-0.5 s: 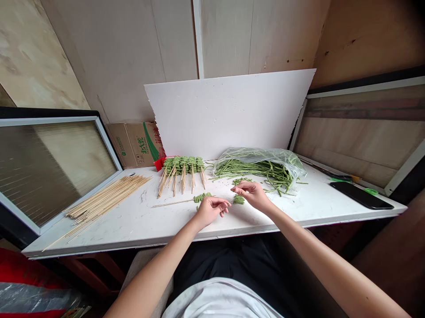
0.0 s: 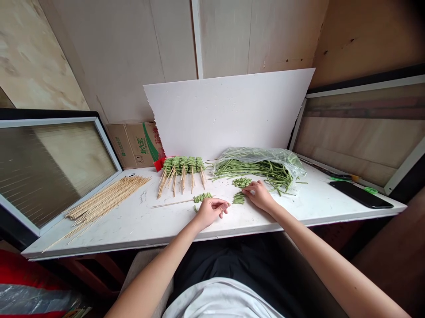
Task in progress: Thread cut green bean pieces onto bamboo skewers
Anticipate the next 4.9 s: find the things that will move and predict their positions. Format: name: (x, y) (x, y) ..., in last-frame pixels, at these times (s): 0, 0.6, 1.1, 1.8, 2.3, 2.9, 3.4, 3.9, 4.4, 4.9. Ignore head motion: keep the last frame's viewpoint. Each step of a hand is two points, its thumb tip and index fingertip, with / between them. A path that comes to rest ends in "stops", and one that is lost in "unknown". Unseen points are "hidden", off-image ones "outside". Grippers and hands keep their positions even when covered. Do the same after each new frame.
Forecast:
left hand: (230, 204)/(230, 206) (230, 205)/(230, 203) (229, 205)/(226, 193) (229, 204)/(229, 210) (228, 202)/(225, 208) (230, 202)/(231, 207) (226, 199)/(223, 197) (226, 199)/(225, 200) (227, 202)/(226, 205) (230, 204)/(228, 210)
right hand: (243, 190)/(242, 192) (244, 187)/(238, 186) (227, 201)/(226, 202) (226, 202)/(227, 206) (227, 203)/(228, 204) (241, 190)/(241, 192) (225, 197)/(223, 198) (226, 199)/(226, 198) (228, 200)/(227, 203) (230, 197)/(231, 200)

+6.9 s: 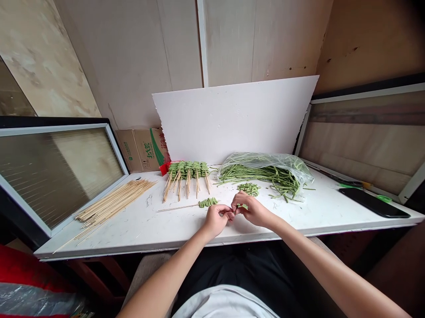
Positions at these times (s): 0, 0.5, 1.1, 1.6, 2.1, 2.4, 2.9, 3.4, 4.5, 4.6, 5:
small white cutter: hidden hidden hidden hidden hidden hidden (261, 194) (252, 198) hidden hidden hidden
left hand: (235, 212)/(236, 216) (236, 209)/(234, 211) (237, 214)/(235, 219) (235, 207)/(234, 211) (234, 211)/(232, 217) (235, 213)/(230, 219) (229, 200)/(228, 205) (227, 199)/(225, 200) (232, 210)/(231, 216) (232, 211)/(231, 218) (237, 215)/(233, 224)
right hand: (235, 208)/(234, 213) (234, 204)/(236, 207) (232, 212)/(234, 213) (232, 206)/(232, 206) (231, 206)/(232, 212) (231, 207)/(233, 211) (249, 190)/(252, 193) (240, 196)/(238, 199) (234, 206)/(230, 212) stops

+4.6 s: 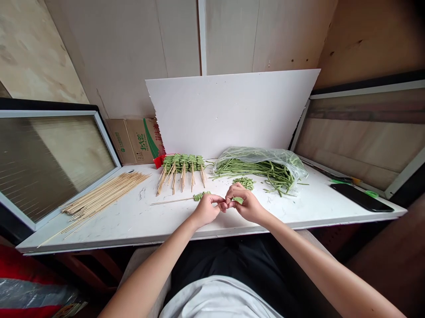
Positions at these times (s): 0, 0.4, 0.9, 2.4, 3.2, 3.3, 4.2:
bamboo skewer with green bean pieces: (191, 199) (191, 199) (191, 199) (191, 199) (193, 197) (192, 197) (205, 176)
long green bean: (223, 201) (226, 205) (224, 212) (221, 197) hidden hidden hidden
left hand: (227, 204)/(226, 211) (232, 208)/(228, 217) (234, 211)/(231, 212) (225, 192)/(223, 188) (184, 200)/(183, 196) (184, 201)/(182, 198) (182, 177)/(185, 179)
right hand: (226, 200)/(226, 206) (228, 202)/(228, 205) (244, 187)/(245, 189) (221, 202)/(219, 201) (257, 169)/(253, 170) (261, 167)/(257, 169) (242, 178)/(240, 178)

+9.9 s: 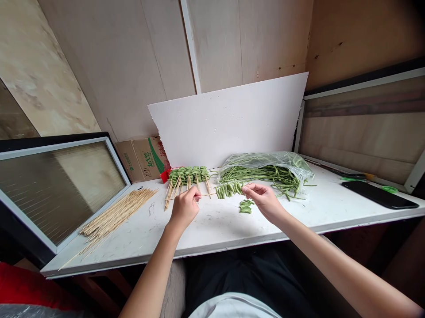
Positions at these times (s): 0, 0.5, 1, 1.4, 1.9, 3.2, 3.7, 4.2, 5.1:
right hand: (243, 188)/(244, 193) (249, 190)/(246, 190) (256, 201)/(255, 198) (256, 197)/(255, 199) (249, 186)/(245, 188) (247, 189)/(247, 192) (247, 191)/(247, 195) (242, 195)/(244, 198) (258, 180)/(249, 184)

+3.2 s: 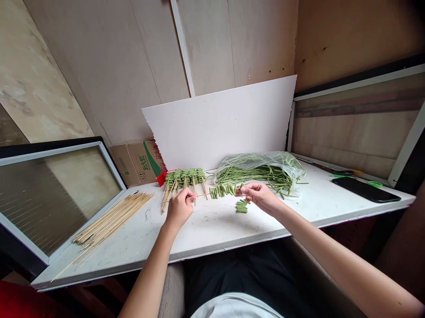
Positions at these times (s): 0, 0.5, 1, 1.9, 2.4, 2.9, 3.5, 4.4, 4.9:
bamboo skewer with green bean pieces: (212, 193) (212, 194) (212, 196) (217, 196) (213, 195) (189, 187) (167, 180) stops
right hand: (241, 189)/(241, 192) (241, 191)/(241, 195) (236, 196)/(239, 198) (251, 180)/(244, 184) (248, 199)/(250, 202) (246, 197)/(249, 201) (246, 196)/(244, 192) (245, 196)/(244, 196) (245, 197)/(245, 198)

